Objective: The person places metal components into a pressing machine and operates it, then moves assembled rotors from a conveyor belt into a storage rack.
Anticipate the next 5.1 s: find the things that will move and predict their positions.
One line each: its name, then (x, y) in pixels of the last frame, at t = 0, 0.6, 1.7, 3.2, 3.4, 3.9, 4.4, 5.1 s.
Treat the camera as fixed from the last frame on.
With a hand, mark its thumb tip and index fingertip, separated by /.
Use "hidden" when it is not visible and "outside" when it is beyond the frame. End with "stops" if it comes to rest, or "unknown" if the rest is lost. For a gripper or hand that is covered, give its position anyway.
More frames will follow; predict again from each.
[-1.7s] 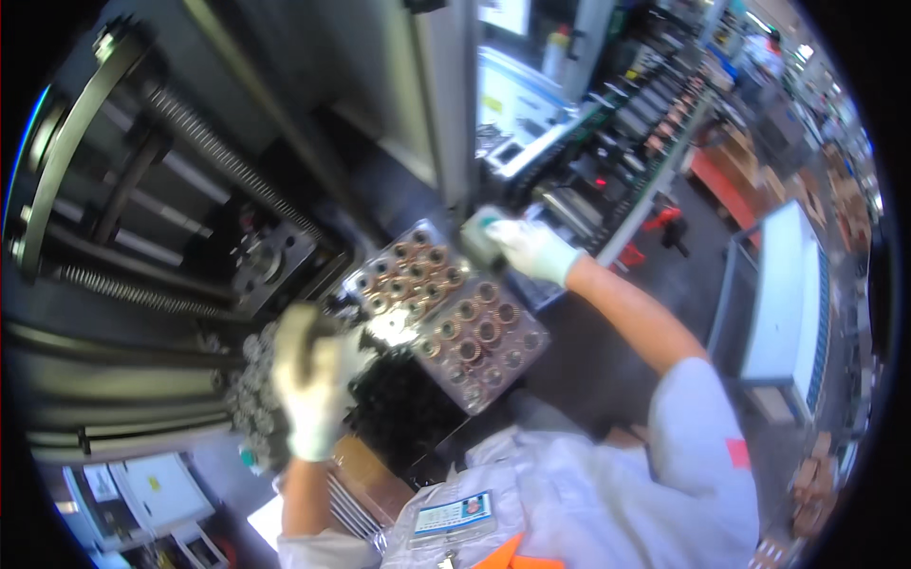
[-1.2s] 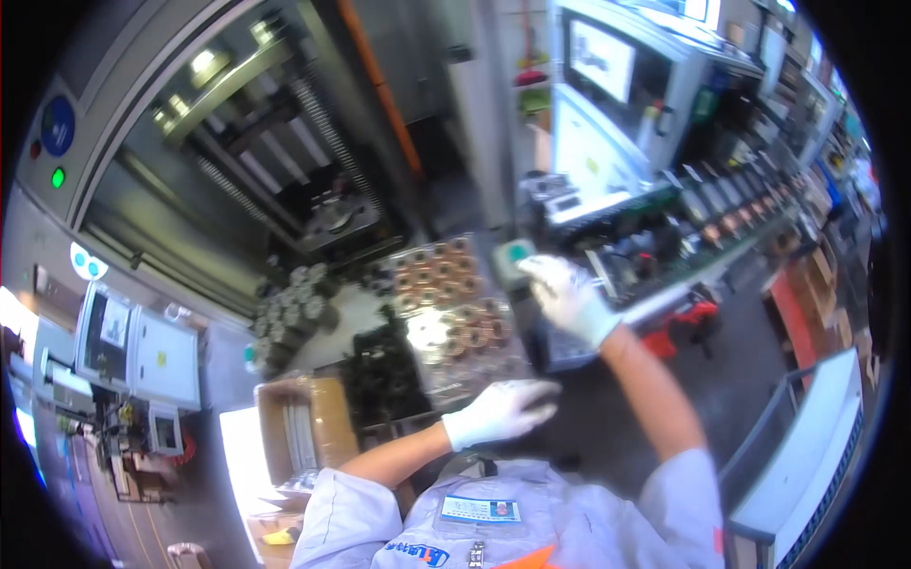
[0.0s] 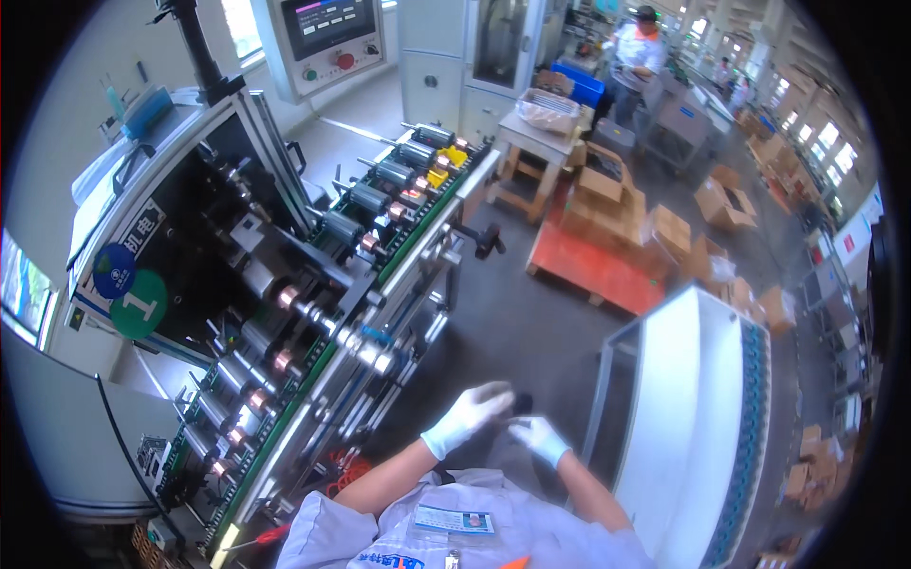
pair of rotors with teal ends: (373, 192) (373, 192) (386, 199) (628, 236) (673, 296) (731, 405) (721, 448) (704, 425)
pair of rotors with teal ends: (424, 149) (424, 149) (427, 152) (578, 190) (634, 246) (724, 412) (721, 469) (705, 447)
left hand: (508, 398)/(506, 387) (384, 203)/(360, 224) (377, 187)/(375, 199) (661, 219)/(624, 233) (703, 275)/(670, 290) (736, 378)/(723, 406) (722, 450)/(717, 459) (707, 431)/(698, 436)
right hand: (513, 429)/(505, 425) (523, 212)/(511, 216) (424, 141)/(421, 150) (584, 157)/(579, 206) (637, 208)/(629, 258) (728, 393)/(708, 417) (726, 460)/(714, 469) (706, 442)/(699, 441)

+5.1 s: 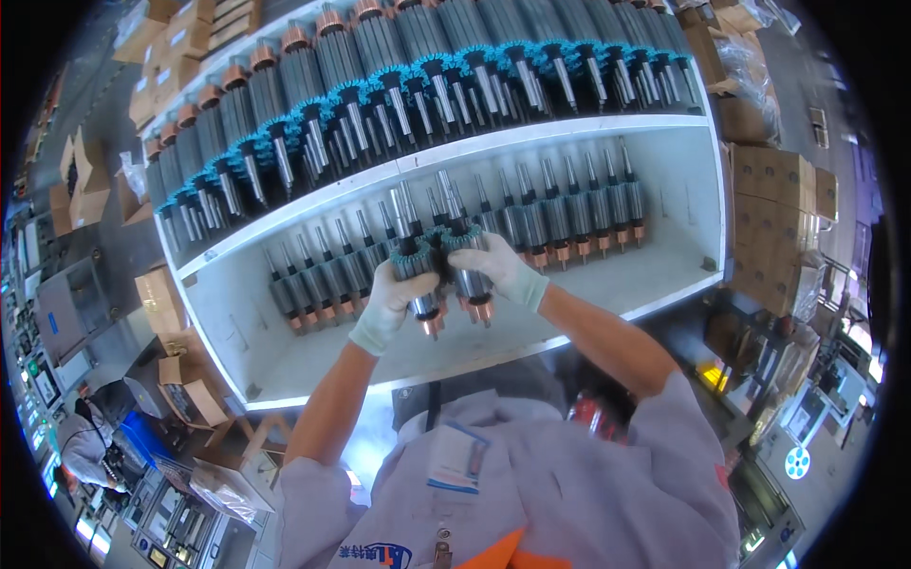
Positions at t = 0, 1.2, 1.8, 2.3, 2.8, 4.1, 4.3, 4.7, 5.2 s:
pair of rotors with teal ends: (416, 270) (444, 252) (444, 255) hidden hidden hidden hidden hidden hidden
pair of rotors with teal ends: (463, 259) (493, 238) (496, 239) hidden hidden hidden hidden hidden hidden
copper commutator: hidden hidden hidden hidden hidden (746, 483) (758, 475) (748, 485) (721, 499)
assembled rotor with black ends: hidden hidden hidden hidden hidden (738, 508) (734, 507) (731, 512) (695, 528)
left hand: (433, 280)/(438, 262) (445, 252)/(421, 253) (438, 265)/(414, 255) (477, 247)/(459, 230) (761, 324)/(755, 312) (743, 477)/(740, 479) (756, 470)/(751, 469) (746, 478)/(745, 478) (719, 495)/(718, 496)
right hand: (450, 261)/(445, 249) (499, 244)/(521, 217) (519, 274)/(519, 254) (670, 343)/(673, 330) (731, 391)/(732, 384) (736, 491)/(730, 496) (730, 499)/(717, 511) (729, 504)/(721, 509) (686, 513)/(673, 522)

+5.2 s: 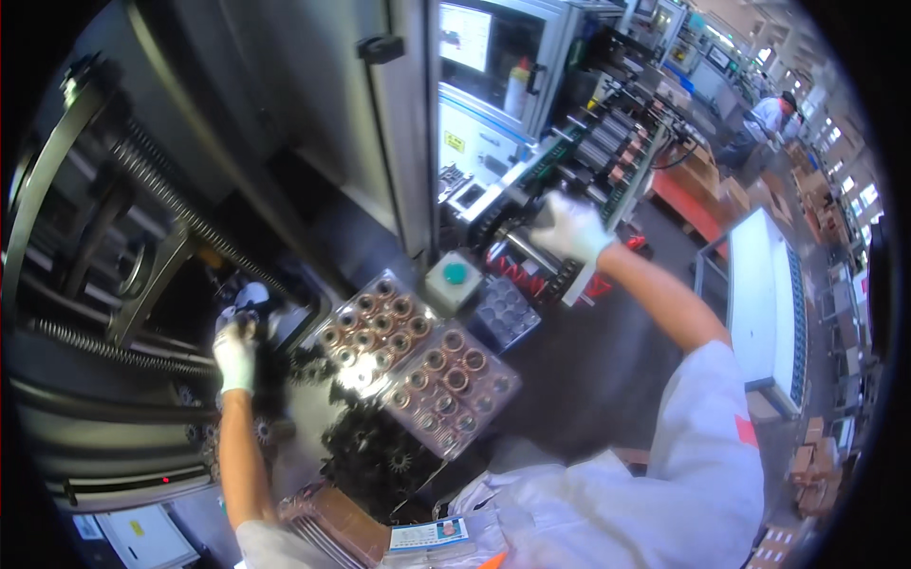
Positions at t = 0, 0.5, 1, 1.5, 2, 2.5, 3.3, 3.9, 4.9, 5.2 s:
assembled rotor with black ends: (558, 211) (576, 177) hidden hidden hidden hidden hidden hidden hidden hidden
black star-shaped end cap: hidden hidden hidden (322, 393) (333, 382) (207, 293) hidden hidden hidden hidden
slotted steel rotor core: (268, 423) (268, 423) (268, 423) (268, 423) (266, 431) (256, 466) (194, 290) (222, 308) stops
black star-shaped end cap: hidden hidden hidden hidden hidden hidden (309, 358) (332, 376) (222, 281) (218, 296)
steel shaft: hidden hidden hidden hidden hidden hidden hidden hidden (319, 541) (226, 464)
left hand: (249, 323)/(246, 320) (263, 341)/(241, 331) (262, 352)/(240, 336) (258, 468)/(237, 450) (289, 444)/(276, 432) (277, 478)/(255, 477) (206, 299)/(187, 288) (241, 464)/(236, 465) (345, 548)/(344, 544) (260, 464)/(259, 461)
right hand: (534, 236)/(551, 208) (560, 188)/(574, 167) (392, 379)/(370, 369) (335, 397)/(330, 392) (341, 389)/(320, 377) (212, 287)/(197, 276) (329, 369)/(323, 366) (341, 386)/(329, 378) (228, 276)/(216, 268) (248, 295)/(218, 288)

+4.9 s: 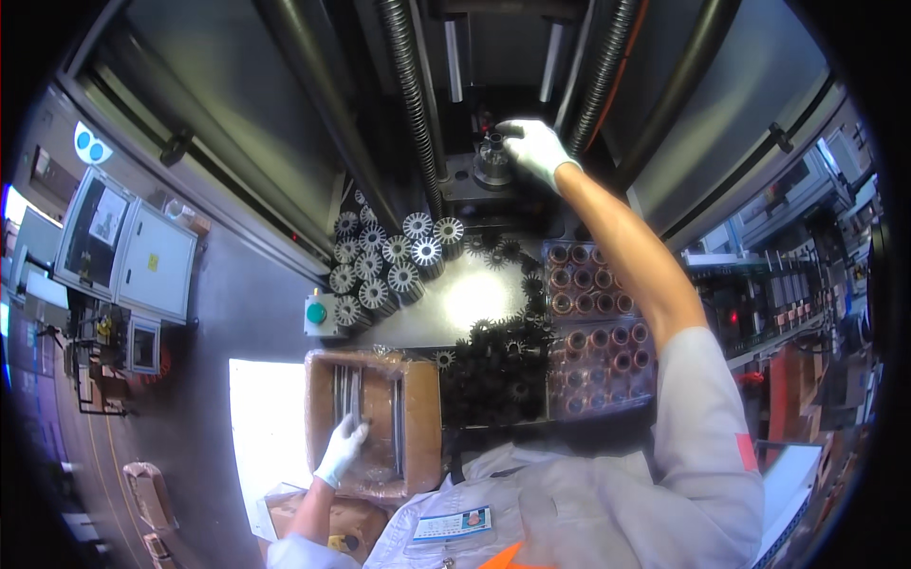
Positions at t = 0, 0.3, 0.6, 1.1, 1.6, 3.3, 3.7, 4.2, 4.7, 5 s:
steel shaft: (353, 403) (381, 276) (482, 79) (486, 43) (506, 59) hidden hidden hidden hidden hidden
yellow utility knife: hidden hidden hidden hidden hidden (381, 563) (377, 514) (278, 521) (260, 482) (258, 488)
cardboard box with taped flaps: (330, 526) hidden hidden hidden hidden (345, 534) (339, 538) (347, 542) (352, 542) (354, 540)
left hand: (366, 425)/(365, 422) (405, 301)/(400, 298) (502, 112)/(503, 115) (501, 31)/(497, 57) (342, 274)/(331, 246) (358, 544)/(326, 534) (355, 549)/(326, 540) (361, 552)/(337, 543) (369, 553)/(343, 544) (379, 547)/(353, 540)
right hand: (510, 141)/(497, 126) (522, 169)/(496, 141) (559, 215)/(545, 184) (670, 347)/(668, 329) (671, 305)/(662, 292) (411, 567)/(380, 558) (404, 507)/(370, 511) (270, 518)/(271, 505) (259, 482)/(262, 472) (263, 485)/(254, 478)

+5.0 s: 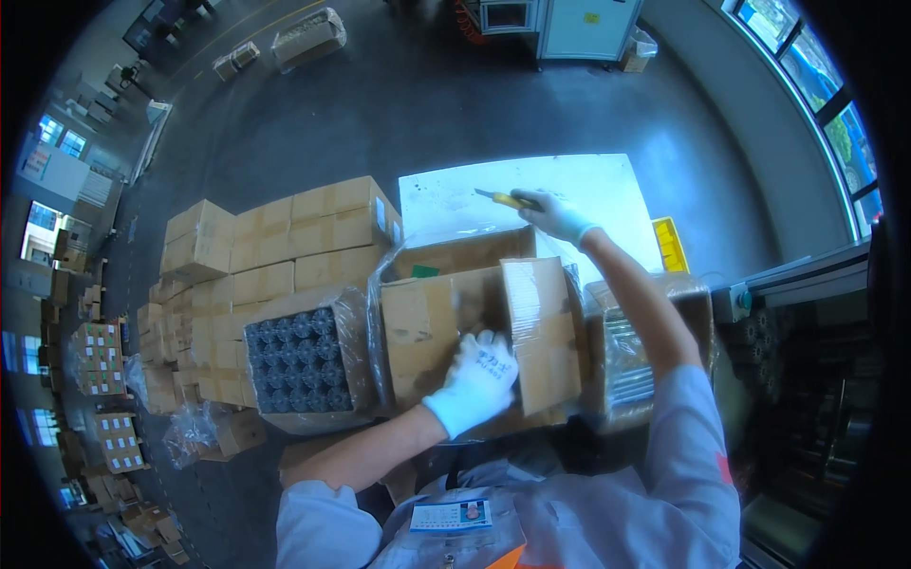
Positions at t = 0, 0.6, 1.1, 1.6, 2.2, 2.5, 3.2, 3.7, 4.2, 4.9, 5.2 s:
cardboard box with taped flaps: (478, 341) (468, 354) (475, 346) (530, 355) (768, 381) stops
copper commutator: hidden hidden hidden hidden (692, 522) (691, 515) (753, 409) (783, 387) (778, 377) (784, 413) (784, 413)
assembled rotor with black ends: hidden hidden hidden hidden (796, 426) (796, 426) (812, 410) outside outside hidden hidden
left hand: (504, 389)/(500, 351) (506, 406)/(505, 377) (477, 405)/(478, 394) (399, 351)/(400, 300) (670, 539)/(687, 535) (671, 531)/(676, 526) (752, 412)/(750, 407) (780, 398)/(784, 393) (773, 389)/(781, 373) (771, 407)/(785, 396) (711, 284)/(720, 274)
right hand: (518, 210)/(514, 193) (535, 326)/(526, 307) (543, 323)/(515, 287) (601, 308)/(598, 273) (709, 554)/(714, 543) (720, 533)/(728, 521) (809, 397)/(813, 405) (699, 567)/outside outside (713, 512)/(726, 503) (712, 427)/(716, 420)

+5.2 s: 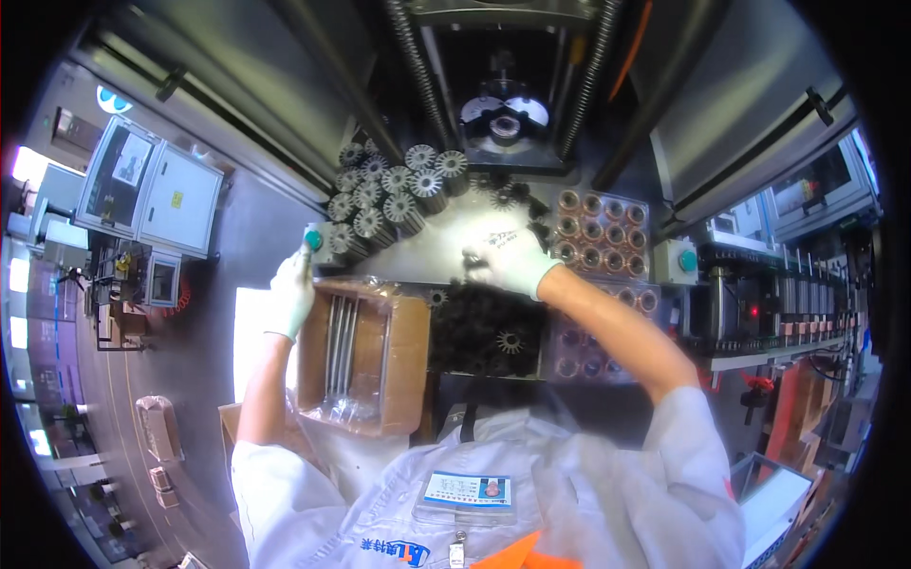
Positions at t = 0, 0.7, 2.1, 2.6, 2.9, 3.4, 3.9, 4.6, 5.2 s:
black star-shaped end cap: (475, 262) (485, 264) (510, 83) hidden hidden hidden hidden hidden hidden
slotted steel rotor core: (403, 213) (403, 213) (413, 221) (492, 81) (511, 64) (509, 95) stops
black star-shaped end cap: hidden hidden hidden hidden hidden hidden (464, 256) (513, 215) (524, 198)
steel shaft: hidden hidden hidden hidden hidden hidden hidden (388, 350) (368, 350)
left hand: (308, 265)/(306, 246) (324, 241)/(322, 221) (419, 254)/(401, 231) (492, 99)/(474, 81) (511, 74)/(498, 55) (511, 100)/(503, 82) (349, 306)/(340, 293) (403, 354)/(385, 327) (386, 364)/(367, 344)
right hand: (471, 274)/(471, 260) (485, 276)/(485, 258) (526, 82)/(518, 66) (537, 171)/(535, 152) (554, 240)/(547, 223) (465, 280)/(451, 256) (471, 259)/(455, 251) (519, 215)/(516, 207) (526, 195)/(524, 185)

